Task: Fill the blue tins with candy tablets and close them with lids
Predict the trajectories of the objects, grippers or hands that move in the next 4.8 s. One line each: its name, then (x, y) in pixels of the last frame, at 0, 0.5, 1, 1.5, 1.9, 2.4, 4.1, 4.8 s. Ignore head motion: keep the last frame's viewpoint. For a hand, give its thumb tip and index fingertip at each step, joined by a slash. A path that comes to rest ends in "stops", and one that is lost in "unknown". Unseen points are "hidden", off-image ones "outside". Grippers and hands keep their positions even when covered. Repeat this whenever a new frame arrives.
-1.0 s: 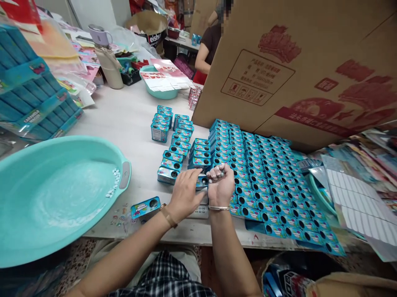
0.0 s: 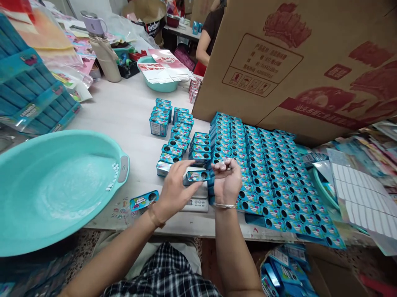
blue candy tin: (144, 200) (144, 200) (144, 200) (144, 200) (144, 200) (144, 200) (144, 200) (152, 204)
handful of white candy tablets: (224, 167) (227, 172) (228, 175) (230, 183) (230, 188) (165, 214) (225, 206) (194, 181)
left hand: (199, 180)/(197, 163) (183, 177)/(186, 168) (195, 178)/(196, 181) (198, 177)/(199, 177) (202, 178)/(200, 181) (155, 221)/(167, 212) (206, 117)/(203, 110) (147, 211)/(156, 200)
right hand: (231, 159)/(228, 165) (233, 161)/(229, 166) (234, 164)/(227, 168) (240, 173)/(237, 177) (239, 179)/(238, 182) (166, 201)/(161, 204) (230, 199)/(226, 204) (197, 172)/(201, 166)

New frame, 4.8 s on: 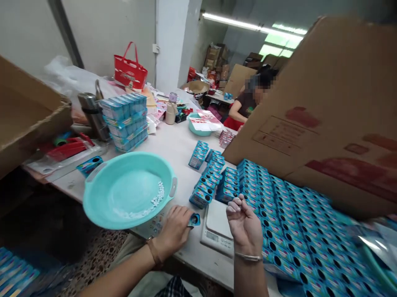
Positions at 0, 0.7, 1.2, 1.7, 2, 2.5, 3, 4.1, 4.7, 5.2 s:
blue candy tin: (192, 219) (231, 207) (231, 207) (230, 208) (230, 208) (226, 210) stops
teal plastic basin: (129, 190) (129, 190) (129, 190) (129, 190) (129, 190) (129, 190) (137, 182) hidden hidden (153, 183)
handful of white candy tablets: (236, 206) (268, 237) (261, 218) (250, 205) (250, 203) hidden hidden hidden hidden hidden
handful of white candy tablets: hidden hidden hidden hidden hidden hidden hidden (142, 191) (189, 192) (263, 209)
left hand: (191, 224)/(198, 216) (209, 211)/(207, 188) (194, 222)/(193, 203) (229, 211)/(231, 194) (228, 214)/(229, 195) (117, 198)/(87, 187) (112, 189)/(102, 174) unknown
right hand: (240, 198)/(242, 195) (273, 234)/(274, 231) (268, 215)/(266, 215) (258, 203)/(253, 202) (257, 203)/(251, 201) (228, 201)/(226, 198) (148, 176)/(150, 173) (139, 182)/(140, 187) (192, 177)/(189, 182) (272, 200)/(266, 203)

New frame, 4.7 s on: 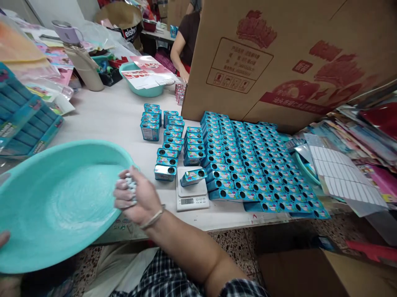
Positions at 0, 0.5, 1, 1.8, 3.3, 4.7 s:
handful of white candy tablets: (130, 188) (224, 165) (215, 162) (214, 163) hidden hidden
right hand: (129, 166)/(124, 176) (231, 153)/(226, 158) (225, 148)/(217, 153) (219, 154)/(214, 159) (283, 210)/(279, 212) (188, 174)/(189, 176)

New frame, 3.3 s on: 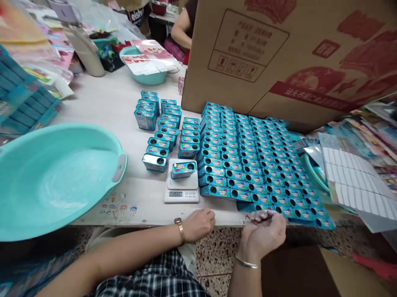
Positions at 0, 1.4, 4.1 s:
left hand: (214, 225)/(211, 225) (151, 198)/(158, 193) outside
right hand: (274, 214)/(269, 216) (174, 165)/(175, 168) (134, 124)/(133, 123)

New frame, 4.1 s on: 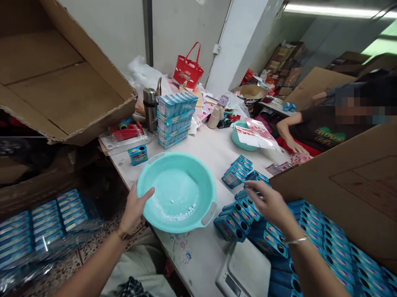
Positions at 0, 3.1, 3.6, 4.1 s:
teal plastic basin: (177, 191) (167, 160) outside outside

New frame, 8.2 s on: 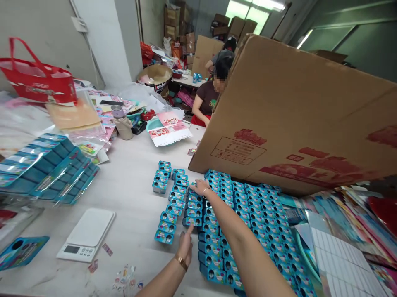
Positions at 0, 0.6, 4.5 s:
long row of blue tins: (174, 206) (172, 208) (155, 244)
left hand: (191, 226)/(188, 227) (157, 226)/(166, 226) unknown
right hand: (190, 185)/(194, 181) (174, 176)/(179, 170) unknown

